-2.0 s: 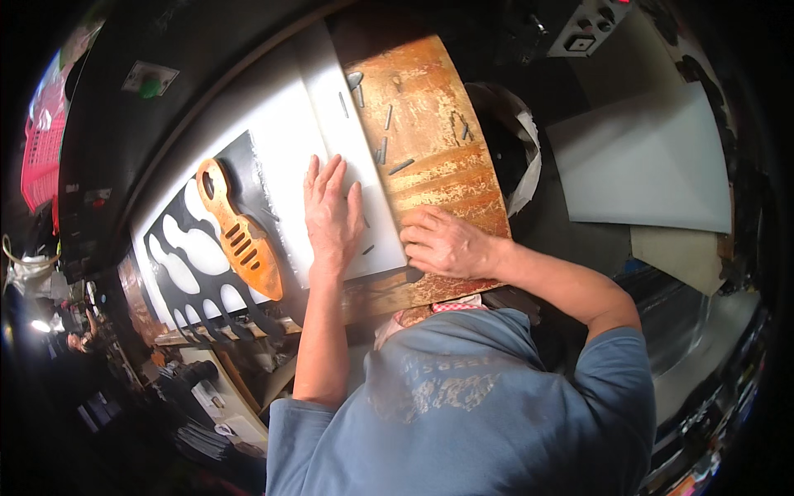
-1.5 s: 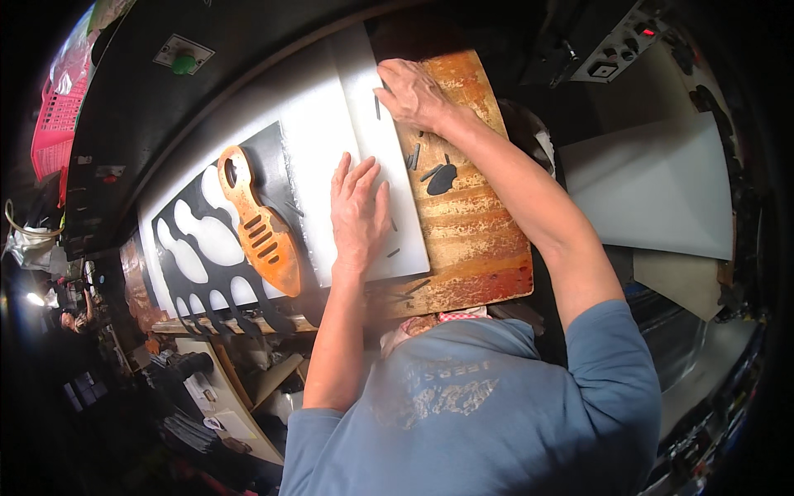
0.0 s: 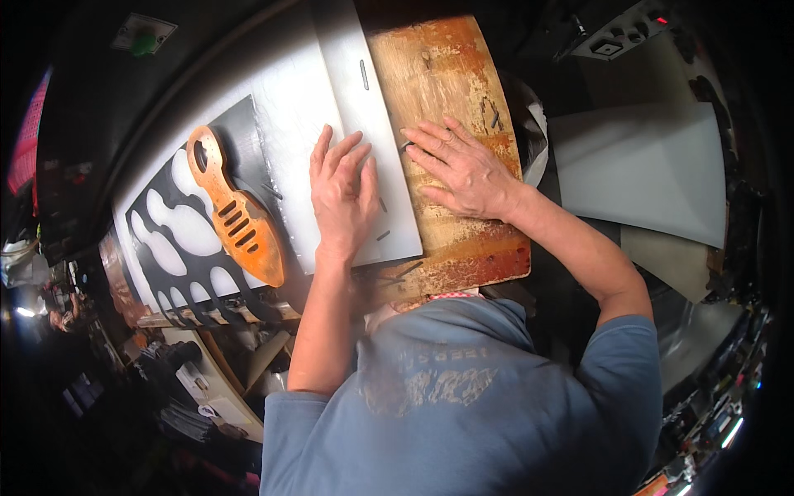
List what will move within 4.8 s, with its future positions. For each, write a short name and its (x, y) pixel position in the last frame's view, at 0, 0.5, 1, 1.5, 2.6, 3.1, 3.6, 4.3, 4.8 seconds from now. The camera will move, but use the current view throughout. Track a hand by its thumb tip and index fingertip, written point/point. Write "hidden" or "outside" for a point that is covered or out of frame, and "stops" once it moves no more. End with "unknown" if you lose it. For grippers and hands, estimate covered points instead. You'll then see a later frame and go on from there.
orange sole-shaped cutting die: (233, 210) (233, 210) (233, 210) (227, 193) (383, 176) stops
black rubber sheet with cutouts: (198, 233) (198, 233) (198, 233) (198, 233) (235, 225) (226, 259) (351, 351) (445, 470) (466, 449)
left hand: (367, 164)/(368, 150) (379, 160)/(377, 146) (363, 259)/(357, 253) (217, 236)/(193, 228) (151, 247)/(145, 246) (139, 255)/(149, 249) (198, 379)/(204, 370) outside (491, 489)/(490, 487)
right hand: (427, 184)/(413, 148) (546, 100)/(542, 89) (334, 143)/(329, 116) (269, 249)/(259, 175) (286, 231)/(314, 200) (291, 370)/(294, 356) (377, 465)/(377, 455) outside outside

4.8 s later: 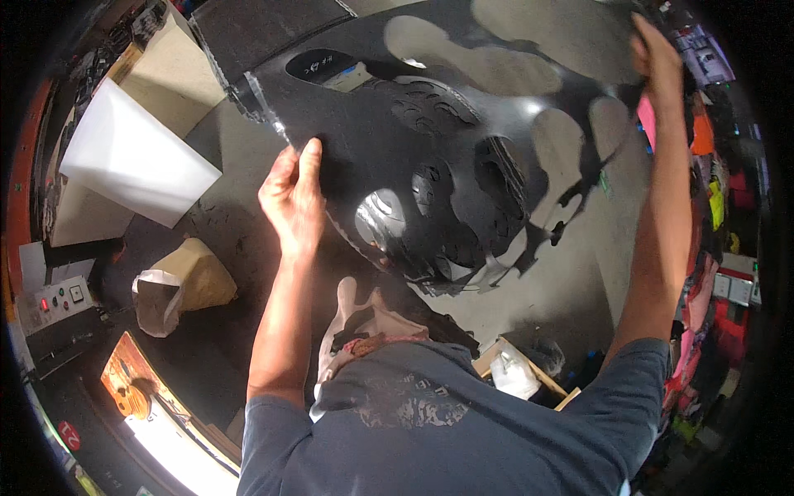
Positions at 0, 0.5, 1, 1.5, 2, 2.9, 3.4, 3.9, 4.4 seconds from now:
black rubber sheet with cutouts: (465, 143) (425, 140) stops
uncut black rubber sheet: (267, 25) (267, 25) (267, 25) (267, 25) (267, 25) (257, 23) (265, 32) (269, 44) (220, 26)
left hand: (309, 147)/(314, 148) (282, 257)/(278, 258) (216, 165)/(220, 171) (223, 97)/(223, 101) (233, 31)/(218, 29) (240, 34)/(222, 31) (237, 29)/(221, 32) (212, 54)/(208, 59) (176, 55)/(177, 43)
right hand: (638, 32)/(626, 26) (445, 207)/(449, 212) (351, 180)/(354, 186) (331, 84)/(333, 91) (273, 0)/outside outside (257, 5)/(262, 3) (299, 40)/(300, 39) (215, 22)/(233, 15)

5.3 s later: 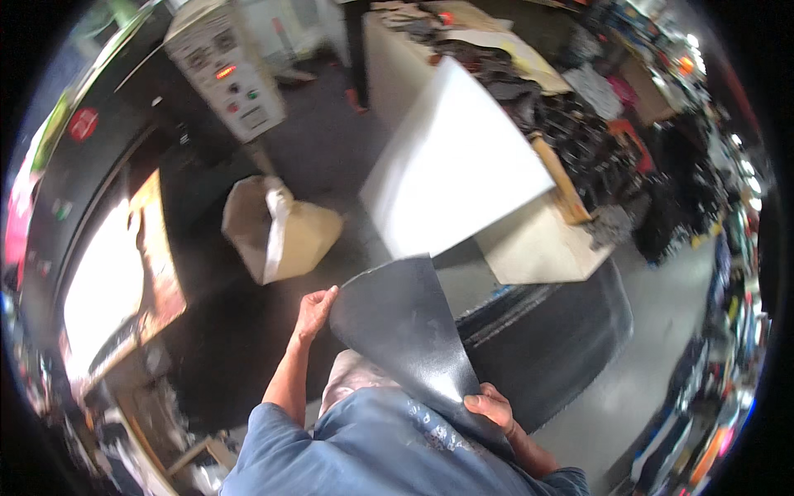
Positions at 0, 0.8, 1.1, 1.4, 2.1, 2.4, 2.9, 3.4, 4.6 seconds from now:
uncut black rubber sheet: (409, 341) (327, 337) (263, 355) (242, 372) (207, 372) (189, 377) (140, 380) (77, 333) (115, 313)
left hand: (337, 288)/(339, 305) (271, 369)/(290, 376) (232, 398)/(250, 403) (234, 420)/(251, 417) (202, 416)/(217, 415) (187, 411)/(200, 410) (140, 413)/(150, 418) (95, 379)/(93, 373) (80, 351)/(86, 353)
right hand: (465, 404)/(465, 409) (320, 359)/(319, 368) (253, 384)/(256, 381) (198, 390)/(206, 391) (153, 366)/(160, 365) (133, 383)/(137, 384) (106, 407)/(107, 400) unknown

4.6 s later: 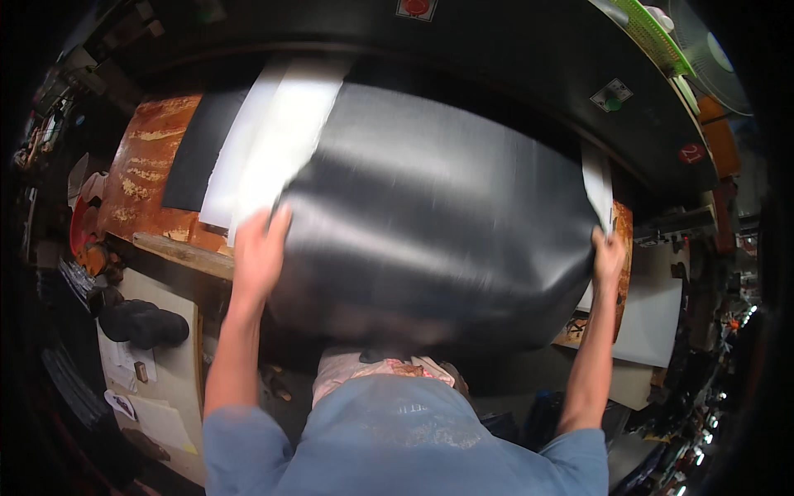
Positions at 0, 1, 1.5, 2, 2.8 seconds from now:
uncut black rubber sheet: (434, 223) (411, 187) (414, 192) (407, 186) (411, 181)
left hand: (285, 207)/(284, 216) (273, 210)/(257, 188) (276, 168)/(273, 158) (271, 171)/(269, 158) (289, 238)/(297, 190)
right hand: (597, 224)/(598, 238) (566, 197)/(579, 196) (570, 192)/(584, 193) stops

